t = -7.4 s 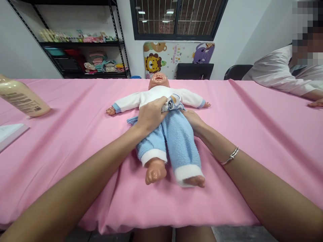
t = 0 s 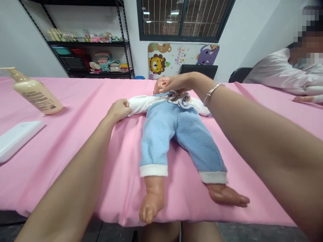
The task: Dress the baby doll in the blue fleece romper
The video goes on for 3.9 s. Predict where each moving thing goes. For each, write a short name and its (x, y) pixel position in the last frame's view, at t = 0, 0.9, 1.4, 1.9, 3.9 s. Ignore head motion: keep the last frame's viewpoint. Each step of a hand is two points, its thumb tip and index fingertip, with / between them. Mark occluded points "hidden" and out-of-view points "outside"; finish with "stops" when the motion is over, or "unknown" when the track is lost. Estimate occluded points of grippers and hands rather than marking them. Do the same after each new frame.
baby doll in white top: (171, 114) (172, 109) (167, 109) stops
left hand: (131, 113)/(127, 108) (191, 102)/(196, 104) (193, 109)/(188, 104) unknown
right hand: (161, 94)/(165, 93) (195, 93)/(195, 89) (199, 115)/(201, 109) (203, 88)/(210, 73) (176, 98)/(179, 99)

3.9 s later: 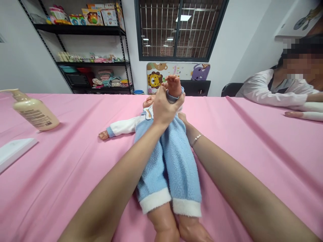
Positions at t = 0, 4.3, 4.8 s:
baby doll in white top: (160, 124) (170, 125) (165, 126)
blue fleece romper: (167, 143) (175, 136) (168, 137)
left hand: (181, 94)/(173, 87) (143, 122)/(147, 123) (144, 114)/(142, 119)
right hand: (172, 114)/(175, 114) (193, 114)/(197, 116) (189, 129)/(189, 129)

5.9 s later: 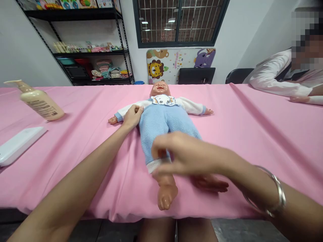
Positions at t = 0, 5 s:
baby doll in white top: (165, 115) (156, 113)
blue fleece romper: (168, 125) (159, 124)
right hand: (151, 169)/(158, 162) (138, 81)/(144, 66)

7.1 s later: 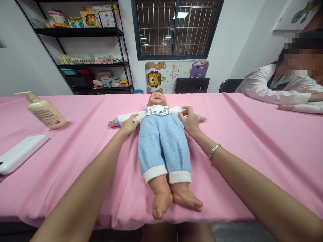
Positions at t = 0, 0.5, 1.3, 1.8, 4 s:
left hand: (139, 122)/(138, 116) (145, 133)/(145, 127) (141, 123)/(142, 119) (142, 122)/(141, 118) (144, 116)/(142, 123)
right hand: (179, 114)/(180, 110) (181, 120)/(183, 122) (182, 118)/(182, 114) (141, 202)/(146, 184) (177, 122)/(179, 125)

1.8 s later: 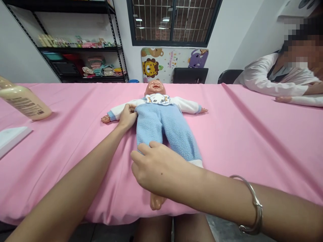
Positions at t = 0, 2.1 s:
left hand: (137, 113)/(136, 108) (140, 106)/(137, 114)
right hand: (137, 197)/(142, 179) (176, 113)/(178, 116)

